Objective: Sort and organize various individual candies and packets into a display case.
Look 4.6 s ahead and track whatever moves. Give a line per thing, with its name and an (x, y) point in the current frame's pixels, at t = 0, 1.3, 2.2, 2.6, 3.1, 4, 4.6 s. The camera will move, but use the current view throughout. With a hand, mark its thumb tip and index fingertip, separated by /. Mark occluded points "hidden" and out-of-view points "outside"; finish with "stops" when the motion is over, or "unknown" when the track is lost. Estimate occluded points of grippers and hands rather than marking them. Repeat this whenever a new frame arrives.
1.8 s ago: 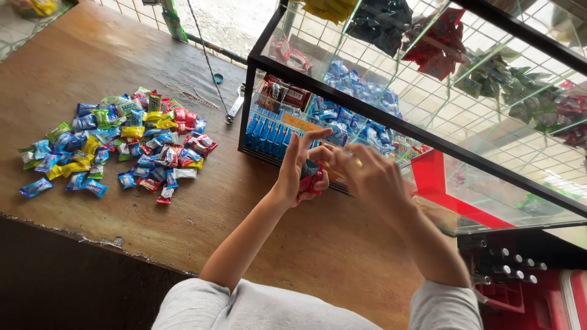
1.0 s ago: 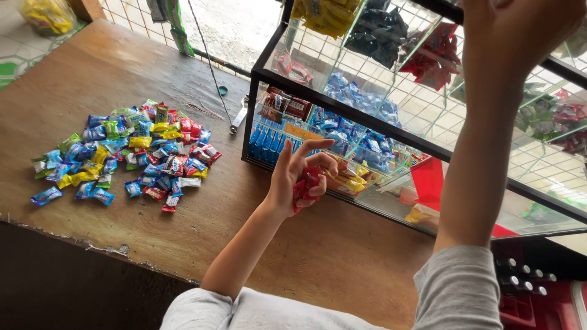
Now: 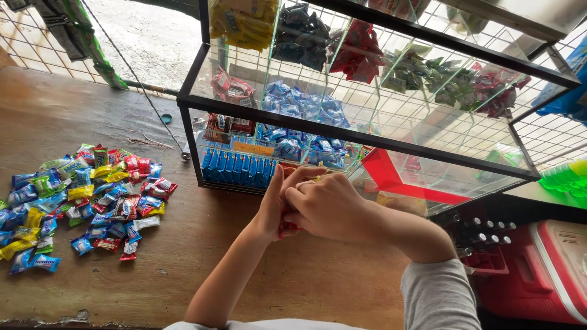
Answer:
bunch of red wrapped candies: (286, 225) (257, 201) outside hidden hidden hidden hidden
handful of assorted wrapped candies: hidden hidden hidden hidden (97, 194) (117, 175) (209, 227)
left hand: (276, 164)/(323, 171) (242, 167)/(285, 169) (304, 96)/(328, 69) (348, 150)/(347, 113) (157, 185)/(101, 160) (135, 167)/(121, 162) (203, 212)/(200, 208)
right hand: (291, 218)/(298, 199) (351, 107)/(335, 98) outside (369, 35)/outside (269, 224)/(265, 216) (241, 254)/(235, 249) (240, 238)/(234, 225)

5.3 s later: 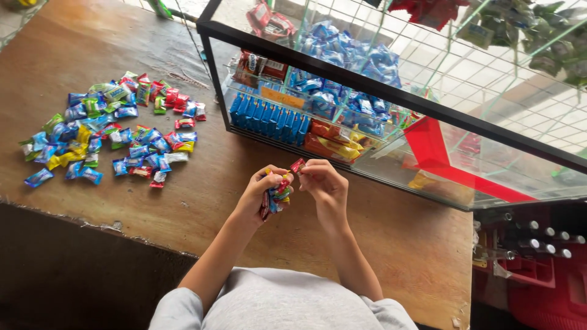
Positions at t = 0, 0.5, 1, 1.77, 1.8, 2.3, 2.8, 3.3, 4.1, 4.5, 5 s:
handful of assorted wrapped candies: (275, 195) (281, 198) (283, 204) (285, 202) (283, 201) (279, 193) (274, 201) (282, 184) (294, 191) (299, 194) (295, 174)
red wrapped candy: (297, 166) (308, 168) (308, 176) (331, 182) (333, 180) (565, 183) hidden hidden hidden hidden hidden
red and white wrapped candy: hidden (289, 180) (288, 177) (309, 193) (309, 193) (543, 187) hidden hidden hidden hidden hidden
green wrapped candy: (285, 192) (288, 196) (291, 204) (295, 212) (294, 211) (289, 199) (283, 205) (318, 193) (404, 163) hidden hidden
left hand: (279, 177)/(283, 173) (285, 168)/(297, 168) (290, 174)/(303, 182) (300, 197)/(294, 199) (300, 196)/(293, 198) (295, 179)/(290, 184) (287, 181)/(283, 189) (289, 152)/(295, 162) (304, 168)/(297, 179) (311, 170)/(305, 179) (296, 149)/(306, 155)
right hand: (302, 179)/(303, 173) (298, 193)/(296, 174) (300, 187)/(297, 174) (319, 201)/(326, 192) (322, 202)/(327, 191) (519, 162)/(543, 176) outside (287, 203)/(287, 180) (401, 162)/(416, 178) outside (276, 186)/(283, 178)

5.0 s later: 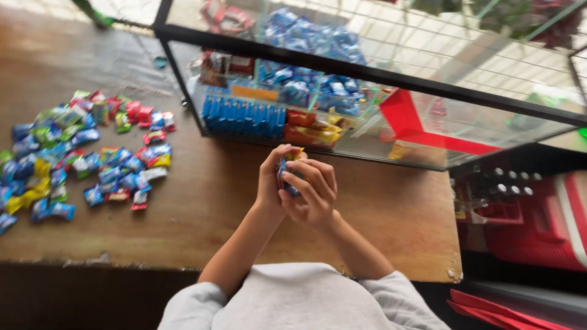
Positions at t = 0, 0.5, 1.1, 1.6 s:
handful of assorted wrapped candies: (289, 171) (284, 181) (269, 176) (248, 169)
light blue wrapped candy: hidden (292, 173) (283, 180) (287, 124)
left hand: (284, 147)/(295, 151) (278, 154)/(286, 159) (259, 152)/(268, 154) (233, 145)/(241, 148)
right hand: (277, 187)/(283, 178) (297, 171)/(299, 168) (273, 183)/(283, 181) (290, 125)/(286, 127)

